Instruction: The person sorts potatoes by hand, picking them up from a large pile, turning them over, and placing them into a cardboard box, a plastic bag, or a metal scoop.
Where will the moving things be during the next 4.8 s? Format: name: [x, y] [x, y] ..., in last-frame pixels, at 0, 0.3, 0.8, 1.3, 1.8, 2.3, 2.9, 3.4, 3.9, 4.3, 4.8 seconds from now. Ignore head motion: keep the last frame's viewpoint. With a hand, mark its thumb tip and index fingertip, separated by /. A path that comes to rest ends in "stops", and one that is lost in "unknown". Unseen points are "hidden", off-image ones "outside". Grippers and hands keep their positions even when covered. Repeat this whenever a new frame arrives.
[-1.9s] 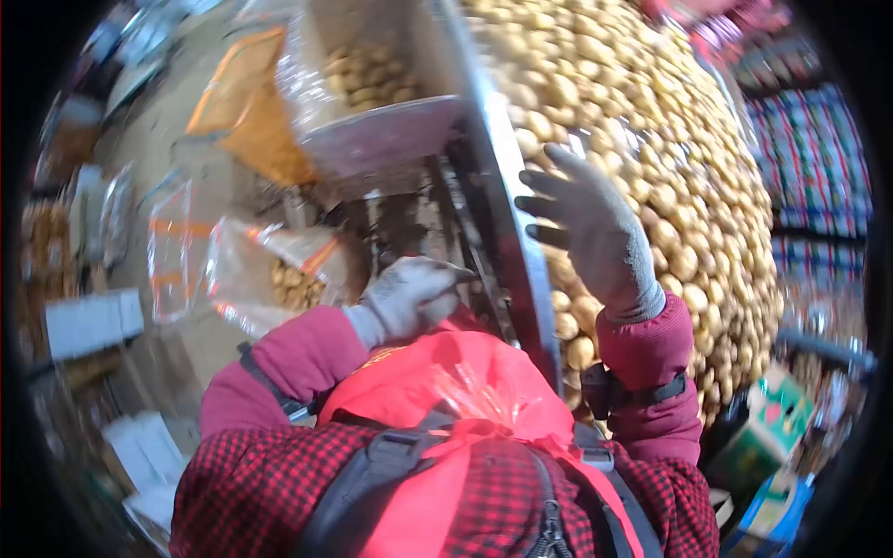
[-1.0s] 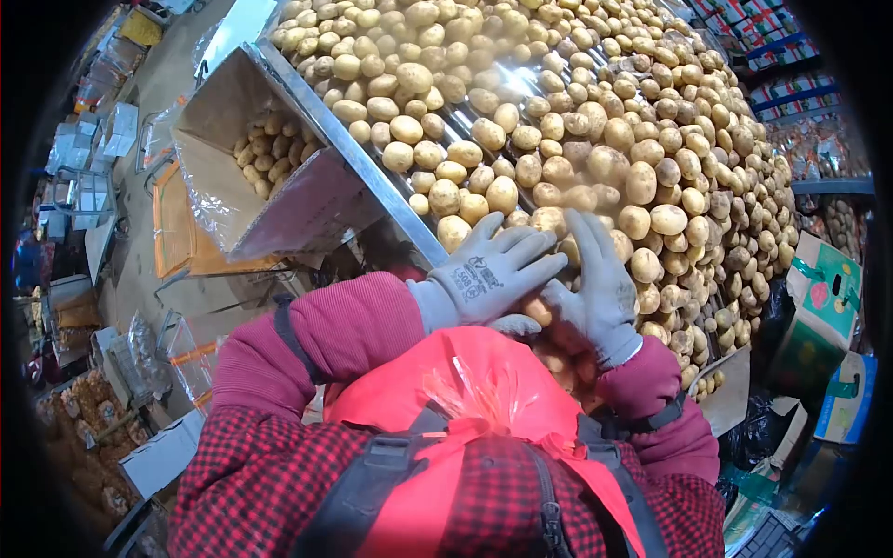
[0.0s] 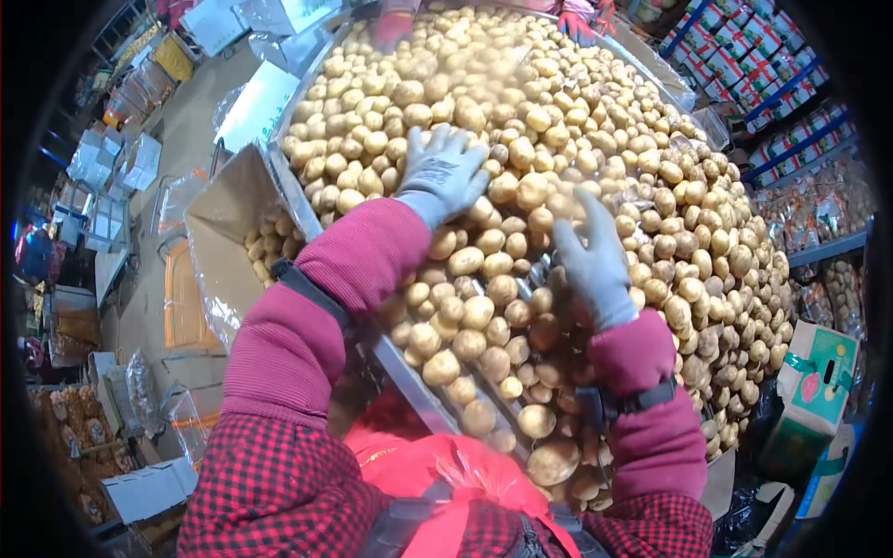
left hand: [485, 180]/[482, 148] [472, 143]/[468, 115] [463, 164]/[447, 107] [462, 98]/[461, 59] [465, 57]/[466, 30] [464, 68]/[475, 42] [532, 166]/[532, 136] [423, 138]/[429, 113] [484, 171]/[482, 136] [516, 197]/[525, 152] [514, 230]/[539, 219]
right hand: [560, 224]/[581, 192] [579, 254]/[589, 220] [583, 248]/[589, 217] stops

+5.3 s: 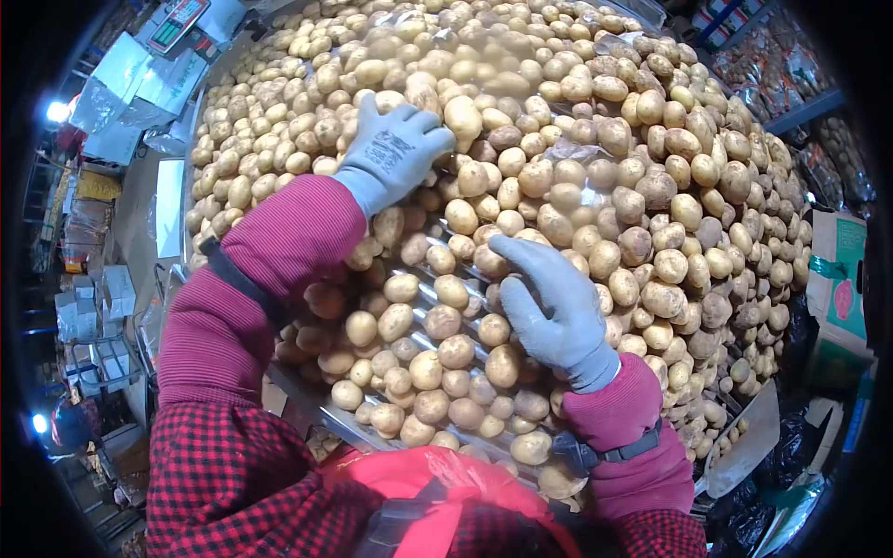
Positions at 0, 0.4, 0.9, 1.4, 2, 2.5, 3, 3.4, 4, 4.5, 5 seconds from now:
crumpled paper scrap: [572, 151] [572, 151] [572, 151] [572, 151] [572, 151] [572, 151] [572, 151] [572, 151] [469, 209] [405, 222] [349, 475]
left hand: [426, 155]/[444, 142] [396, 93]/[417, 71] [484, 76]/[483, 54] [575, 139]/[568, 112] [527, 150]/[504, 148] [375, 174]/[370, 168] [585, 153]/[593, 118] [637, 154]/[633, 128] [444, 239]/[461, 201] [350, 229]/[355, 216] [323, 464]/[322, 459]
right hand: [511, 286]/[503, 245] [512, 285]/[503, 243] [509, 277]/[504, 238] [508, 278]/[501, 237] [510, 281]/[502, 241] [502, 292]/[494, 253] [503, 292]/[496, 256] [496, 293]/[506, 267] [495, 295]/[486, 256] [488, 298]/[481, 262] [487, 290]/[476, 254]

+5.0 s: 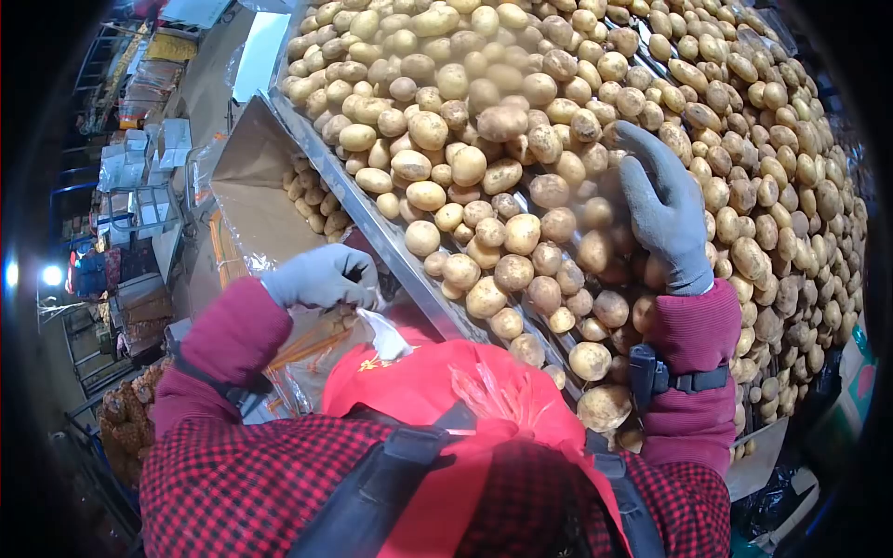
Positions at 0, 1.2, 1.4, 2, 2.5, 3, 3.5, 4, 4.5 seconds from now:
oblong yellow potato: hidden hidden hidden hidden hidden [521, 68] [521, 68] [543, 32] outside
left hand: [364, 310]/[365, 304] [545, 18]/[561, 4] [673, 60]/[697, 42] [722, 115]/[715, 92] [637, 116]/[631, 98] [498, 69]/[512, 62] [486, 54]/[535, 38] [546, 44]/[556, 13] outside
right hand: [624, 162]/[621, 128] [639, 167]/[631, 134] [633, 168]/[631, 135] [631, 173]/[630, 149] [629, 170]/[625, 139] [690, 148]/[685, 121] [707, 148]/[698, 120] [673, 153]/[668, 122] [660, 157]/[654, 127]

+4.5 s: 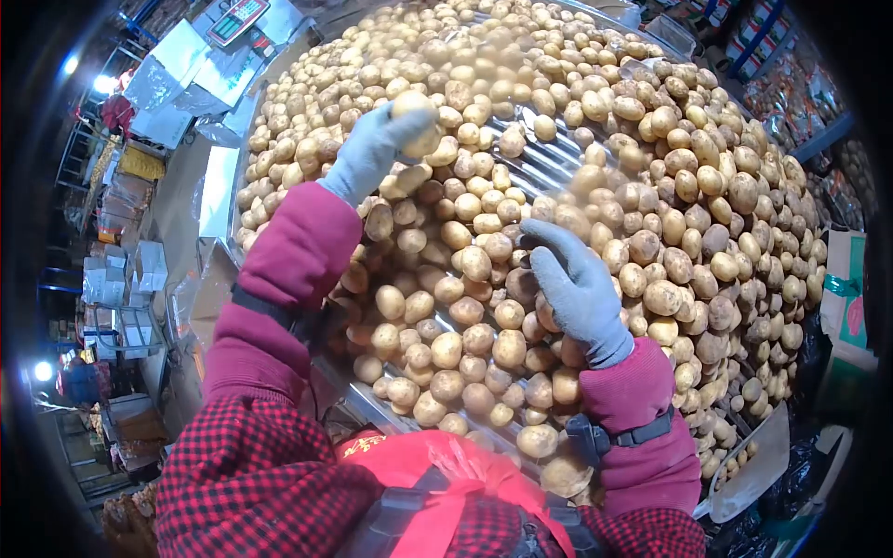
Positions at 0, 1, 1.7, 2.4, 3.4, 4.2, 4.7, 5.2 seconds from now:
oblong yellow potato: [414, 123] [243, 272] [256, 341] hidden hidden hidden hidden hidden
pale oval potato: hidden hidden hidden hidden [317, 193] [345, 189] hidden hidden
left hand: [421, 110]/[431, 113] [216, 257]/[235, 242] [251, 328]/[256, 326] [254, 232]/[240, 206] [325, 175]/[325, 164] [335, 177]/[345, 150] [479, 298]/[511, 249] [459, 105]/[467, 83]

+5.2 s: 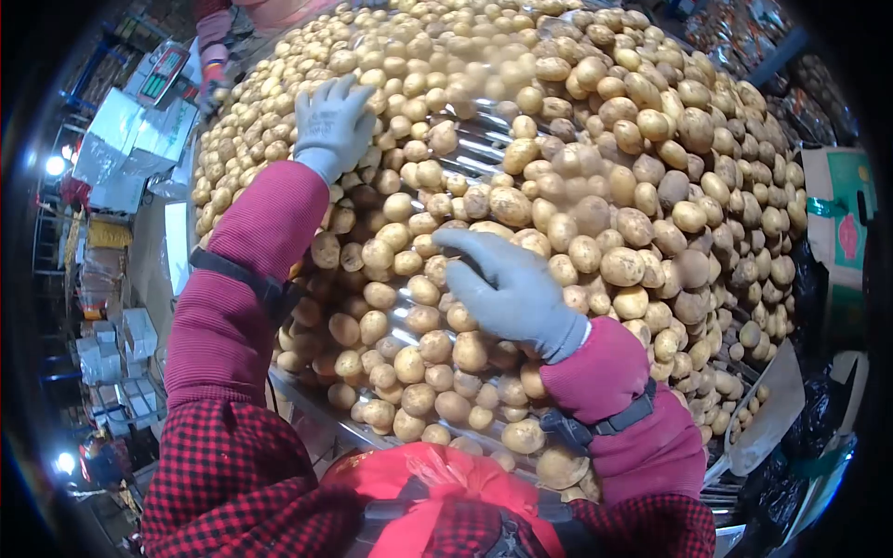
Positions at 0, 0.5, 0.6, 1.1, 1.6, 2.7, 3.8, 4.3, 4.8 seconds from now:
oblong yellow potato: hidden hidden hidden hidden [304, 436] hidden [273, 511] [325, 539] [289, 518]
left hand: [367, 113]/[370, 89] [540, 92]/[535, 71] [537, 76]/[525, 53] [501, 131]/[503, 114] [301, 438]/[312, 414] [294, 341]/[288, 333] [255, 512]/[259, 489] [309, 544]/[323, 530] [307, 542]/[305, 536]
right hand: [451, 271]/[442, 238] [449, 273]/[442, 239] [445, 271]/[439, 241] [447, 273]/[433, 240] [448, 261]/[434, 232] [454, 258]/[445, 226] [455, 236]/[444, 212] [454, 232]/[445, 208] [459, 230]/[449, 207]

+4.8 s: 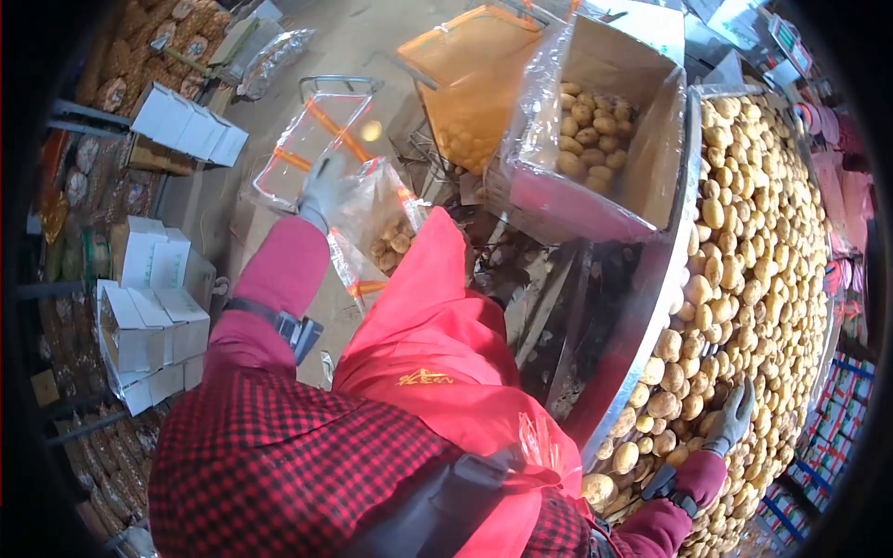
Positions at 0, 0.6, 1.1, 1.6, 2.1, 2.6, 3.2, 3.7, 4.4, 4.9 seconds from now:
left hand: [334, 159]/[339, 153] [459, 250]/[462, 226] [503, 374]/[507, 357] [565, 264]/[573, 245] [643, 448]/[660, 452] [693, 352]/[712, 366] [677, 341]/[702, 349] [683, 329]/[710, 342] [742, 303]/[766, 315] [677, 345]/[694, 351]
right hand: [740, 389]/[747, 378] [741, 392]/[748, 380] [741, 390]/[748, 379] [738, 392]/[747, 382] [756, 405]/[763, 394] [754, 404]/[762, 393] [751, 401]/[757, 389] [750, 399]/[757, 387] [739, 408]/[739, 386] [738, 411]/[739, 390]

